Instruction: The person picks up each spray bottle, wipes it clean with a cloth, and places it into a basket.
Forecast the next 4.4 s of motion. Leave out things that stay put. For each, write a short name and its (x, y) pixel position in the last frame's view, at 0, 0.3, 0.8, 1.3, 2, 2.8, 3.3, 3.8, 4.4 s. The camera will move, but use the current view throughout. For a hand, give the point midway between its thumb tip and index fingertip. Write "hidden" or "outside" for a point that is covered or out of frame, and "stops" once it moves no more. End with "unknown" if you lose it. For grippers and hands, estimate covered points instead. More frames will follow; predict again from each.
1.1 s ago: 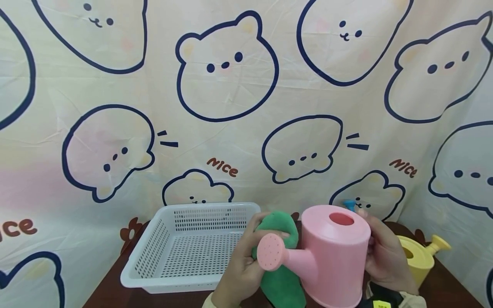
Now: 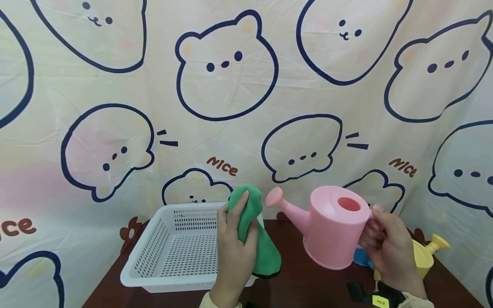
pink watering can: (335, 228) (333, 230) (333, 231) (338, 232) (340, 230) (319, 218) (314, 217) (312, 217) (311, 221)
green cloth: (254, 228) (257, 225) (258, 228) (261, 232) (262, 231) (283, 239) (281, 229) (277, 226) (275, 229)
left hand: (247, 207) (255, 210) (255, 210) (259, 214) (259, 214) (287, 226) (279, 224) stops
right hand: (371, 222) (365, 229) (363, 230) (362, 227) (369, 228) (326, 220) (321, 223) (320, 225) (311, 229)

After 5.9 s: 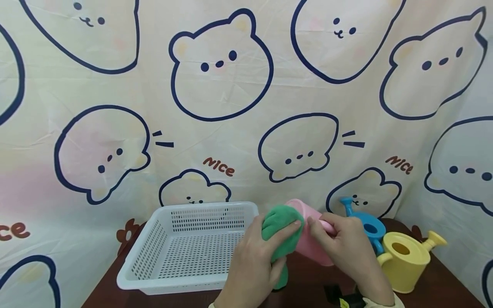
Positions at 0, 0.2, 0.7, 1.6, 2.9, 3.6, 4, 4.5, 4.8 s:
pink watering can: (310, 233) (310, 225) (307, 223) (311, 216) (319, 184) (311, 183) (309, 188) (321, 185) (332, 185)
green cloth: (283, 235) (281, 236) (276, 236) (288, 235) (286, 232) (285, 233) (271, 227) (278, 230) (295, 240)
left hand: (289, 238) (287, 238) (281, 236) (293, 238) (290, 235) (291, 239) (276, 226) (279, 225) (297, 238)
right hand: (310, 229) (316, 226) (309, 226) (317, 219) (358, 206) (344, 203) (340, 203) (349, 206) (353, 207)

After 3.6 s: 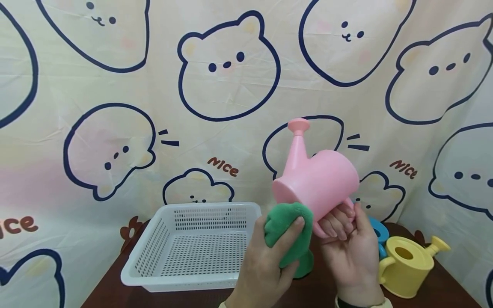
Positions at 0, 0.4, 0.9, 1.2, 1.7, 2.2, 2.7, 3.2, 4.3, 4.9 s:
pink watering can: (317, 185) (315, 190) (327, 188) (338, 187) (343, 196) (344, 222) (344, 227) (340, 226) (331, 235) (329, 240)
green cloth: (290, 234) (277, 228) (283, 231) (300, 242) (291, 240) (292, 245) (288, 245) (284, 243) (280, 247) (281, 235)
left hand: (296, 240) (282, 226) (284, 226) (302, 239) (291, 234) (290, 237) (290, 237) (287, 235) stops
right hand: (350, 206) (346, 206) (355, 209) (359, 210) (364, 211) (371, 207) (376, 212) (371, 212) (362, 209) unknown

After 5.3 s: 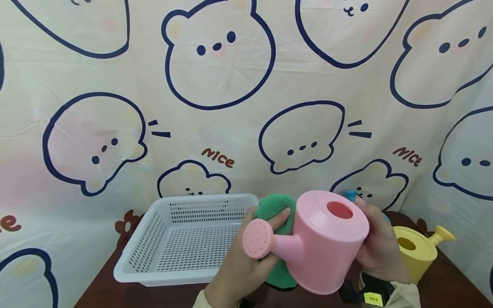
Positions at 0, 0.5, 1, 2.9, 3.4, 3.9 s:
pink watering can: (327, 242) (325, 247) (322, 253) (335, 243) (323, 244) (310, 251)
green cloth: (276, 229) (275, 230) (272, 224) (280, 228) (276, 231) (265, 237)
left hand: (281, 229) (282, 230) (280, 230) (287, 240) (279, 232) (272, 228)
right hand: (350, 204) (349, 214) (343, 222) (360, 207) (347, 208) (331, 214)

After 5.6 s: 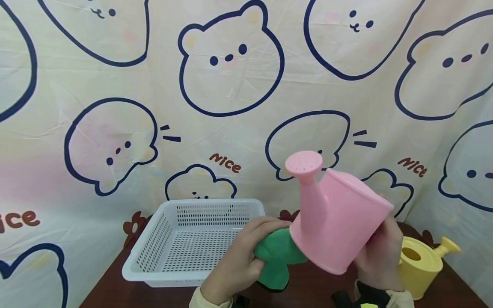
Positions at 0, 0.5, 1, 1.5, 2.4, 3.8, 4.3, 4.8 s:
pink watering can: (340, 221) (314, 202) (241, 214) (232, 238) (232, 244) (238, 233) stops
green cloth: (277, 252) (221, 212) (179, 212) (174, 212) (182, 213) (203, 213) (206, 212) (238, 220)
yellow watering can: (418, 267) (418, 267) (418, 267) (418, 267) (418, 267) (421, 252) (431, 240) (406, 204)
left hand: (269, 239) (204, 201) (157, 201) (151, 201) (158, 200) (181, 199) (181, 198) (214, 196)
right hand: (372, 203) (353, 206) (262, 221) (231, 253) (236, 261) (401, 264) (434, 248) (439, 211)

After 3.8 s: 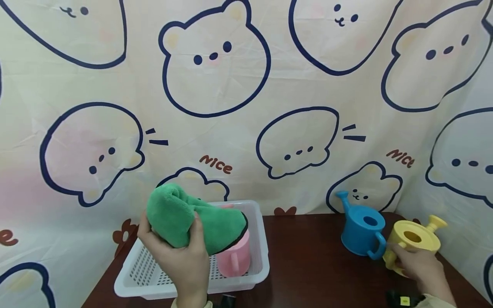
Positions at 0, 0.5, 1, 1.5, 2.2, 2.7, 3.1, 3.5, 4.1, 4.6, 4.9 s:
green cloth: (193, 220) (197, 219) (230, 224) (265, 241) (271, 244) (269, 241) (272, 241) (274, 241) (283, 241) (280, 236) (275, 232)
yellow watering can: (412, 244) (421, 232) (396, 200) (326, 208) (317, 214) (312, 214) (310, 215) (311, 212) (322, 207) (328, 206) (318, 213)
left hand: (169, 207) (169, 205) (204, 201) (254, 213) (261, 210) (261, 214) (269, 219) (267, 219) (283, 231) (280, 230) (272, 224)
right hand: (394, 256) (424, 239) (428, 203) (357, 211) (351, 214) (344, 215) (340, 215) (340, 214) (349, 212) (356, 211) (348, 214)

